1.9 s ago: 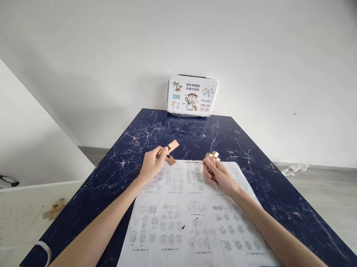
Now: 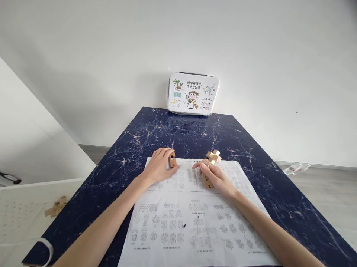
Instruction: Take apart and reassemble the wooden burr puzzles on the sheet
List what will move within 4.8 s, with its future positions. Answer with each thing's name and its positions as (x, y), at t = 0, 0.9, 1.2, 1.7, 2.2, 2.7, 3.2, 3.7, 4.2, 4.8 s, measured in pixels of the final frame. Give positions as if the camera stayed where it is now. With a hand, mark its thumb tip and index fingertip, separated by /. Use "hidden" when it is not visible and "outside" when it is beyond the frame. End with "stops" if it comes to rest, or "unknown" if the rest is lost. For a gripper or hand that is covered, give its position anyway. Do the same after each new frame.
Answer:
long slotted wooden puzzle bar: (206, 179) (190, 173) (187, 174) (187, 171) (183, 168) (179, 165) (177, 162) (181, 165) hidden hidden
cross-shaped wooden burr puzzle: (214, 156) (214, 156) (214, 156) (214, 156) (214, 156) (215, 153) (211, 154) (204, 158) (196, 168) (194, 171)
left hand: (178, 166)/(177, 153) (175, 171)/(181, 158) (174, 167)/(180, 154) (189, 176)/(192, 166) (186, 171)/(189, 160) (182, 167)/(186, 161) (181, 162)/(182, 154) (187, 167)/(191, 160) (193, 178)/(194, 162) (197, 180)/(196, 160)
right hand: (201, 164)/(195, 171) (199, 164)/(196, 169) (195, 168)/(192, 169) (193, 171)/(189, 164) (195, 169)/(192, 164) (216, 155)/(212, 151) (210, 158)/(212, 146) (204, 162)/(205, 150) (199, 175)/(196, 158) (196, 177)/(197, 160)

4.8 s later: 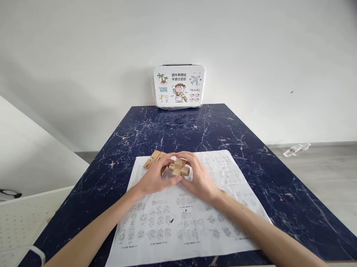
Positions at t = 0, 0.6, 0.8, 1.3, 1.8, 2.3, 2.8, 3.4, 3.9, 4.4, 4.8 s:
cross-shaped wooden burr puzzle: (179, 168) (170, 163) (172, 164) (172, 163) (173, 164) (173, 165) (174, 164) (173, 164) (177, 168) stops
left hand: (181, 177)/(180, 157) (164, 154)/(174, 159) (166, 156)/(175, 161) (177, 169)/(177, 156) (178, 172)/(179, 160) (180, 175)/(179, 158) (180, 176)/(176, 156) (180, 173)/(177, 155) (178, 175)/(185, 156) (183, 178)/(180, 154) (183, 179)/(179, 157)
right hand: (180, 173)/(178, 157) (179, 169)/(176, 164) (179, 170)/(176, 166) (181, 168)/(179, 162) (180, 170)/(179, 167) (180, 170)/(179, 165) (180, 169)/(180, 168) (184, 163)/(181, 161) (181, 163)/(179, 165) (181, 166)/(181, 167) (181, 166)/(182, 168)

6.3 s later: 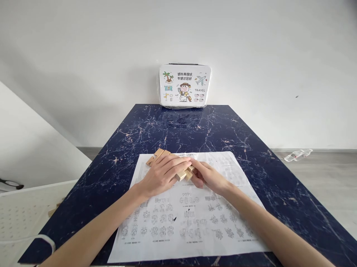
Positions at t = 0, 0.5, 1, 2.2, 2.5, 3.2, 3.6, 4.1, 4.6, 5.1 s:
cross-shaped wooden burr puzzle: (185, 172) (182, 166) (180, 163) (178, 165) (178, 165) (179, 167) stops
left hand: (180, 170)/(193, 163) (190, 181)/(184, 156) (189, 175)/(183, 155) (188, 176)/(184, 159) (187, 177)/(184, 161) (189, 180)/(185, 159) (190, 183)/(185, 161) (188, 179)/(184, 161) (187, 179)/(185, 163) (187, 175)/(183, 160)
right hand: (188, 158)/(199, 180) (190, 155)/(193, 174) (191, 157)/(191, 156) (184, 167)/(185, 165) (185, 168)/(185, 166) (186, 167)/(183, 160) (186, 168)/(185, 164) (185, 170)/(185, 167) (183, 171)/(189, 171) (184, 169)/(192, 172)

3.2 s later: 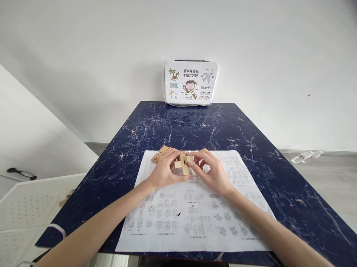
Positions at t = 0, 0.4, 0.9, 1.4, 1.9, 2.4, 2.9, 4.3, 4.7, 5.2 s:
cross-shaped wooden burr puzzle: (184, 163) (184, 165) (185, 165) (184, 167) (183, 165) (182, 164) (182, 162) (175, 156) (176, 155) (176, 159)
short slotted wooden puzzle block: hidden hidden hidden hidden hidden hidden hidden (180, 170) (184, 164) (185, 161)
left hand: (193, 176)/(190, 156) (195, 180)/(190, 158) (193, 175)/(189, 158) (192, 175)/(189, 159) (192, 171)/(188, 157) (193, 173)/(190, 157) (195, 174)/(188, 152) (172, 155)/(176, 142) (179, 156)/(183, 151) (192, 171)/(188, 151)
right hand: (191, 163)/(188, 157) (191, 165)/(190, 161) (189, 167)/(190, 164) (188, 168)/(194, 168) (189, 165)/(197, 169) (188, 166)/(200, 174) (197, 161)/(192, 160) (187, 171)/(185, 170) (190, 164)/(190, 165) (193, 163)/(192, 163)

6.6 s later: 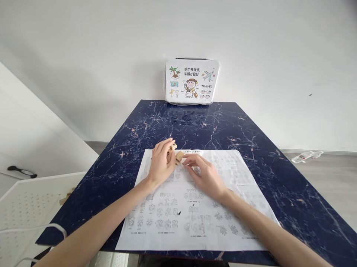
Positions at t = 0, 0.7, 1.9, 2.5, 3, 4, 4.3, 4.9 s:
left hand: (174, 151)/(178, 142) (186, 176)/(195, 173) stops
right hand: (189, 166)/(185, 165) (189, 179)/(188, 187) stops

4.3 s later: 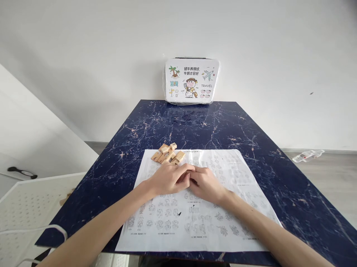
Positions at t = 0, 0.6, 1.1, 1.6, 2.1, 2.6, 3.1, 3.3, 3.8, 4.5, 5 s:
cross-shaped wooden burr puzzle: (168, 150) (168, 150) (168, 150) (168, 150) (168, 150) (172, 156) (172, 151) (173, 152) (176, 156) (181, 165) (182, 167)
left hand: (187, 175)/(194, 172) (187, 175)/(194, 172) (188, 175)/(194, 172) (188, 175)/(194, 172) (188, 175)/(194, 171) (179, 157)/(182, 153) (179, 156)/(172, 144) (179, 155)/(174, 146) (183, 159)/(179, 148) (192, 172)/(189, 158) (192, 171)/(189, 159)
right hand: (190, 178)/(189, 186) (190, 178)/(190, 187) (190, 179)/(190, 186) (190, 179)/(190, 187) (190, 178)/(190, 186) (189, 178)/(184, 186) (190, 177)/(185, 186) (189, 178)/(184, 186) (190, 176)/(185, 185) (196, 169)/(190, 174) (195, 164)/(191, 165)

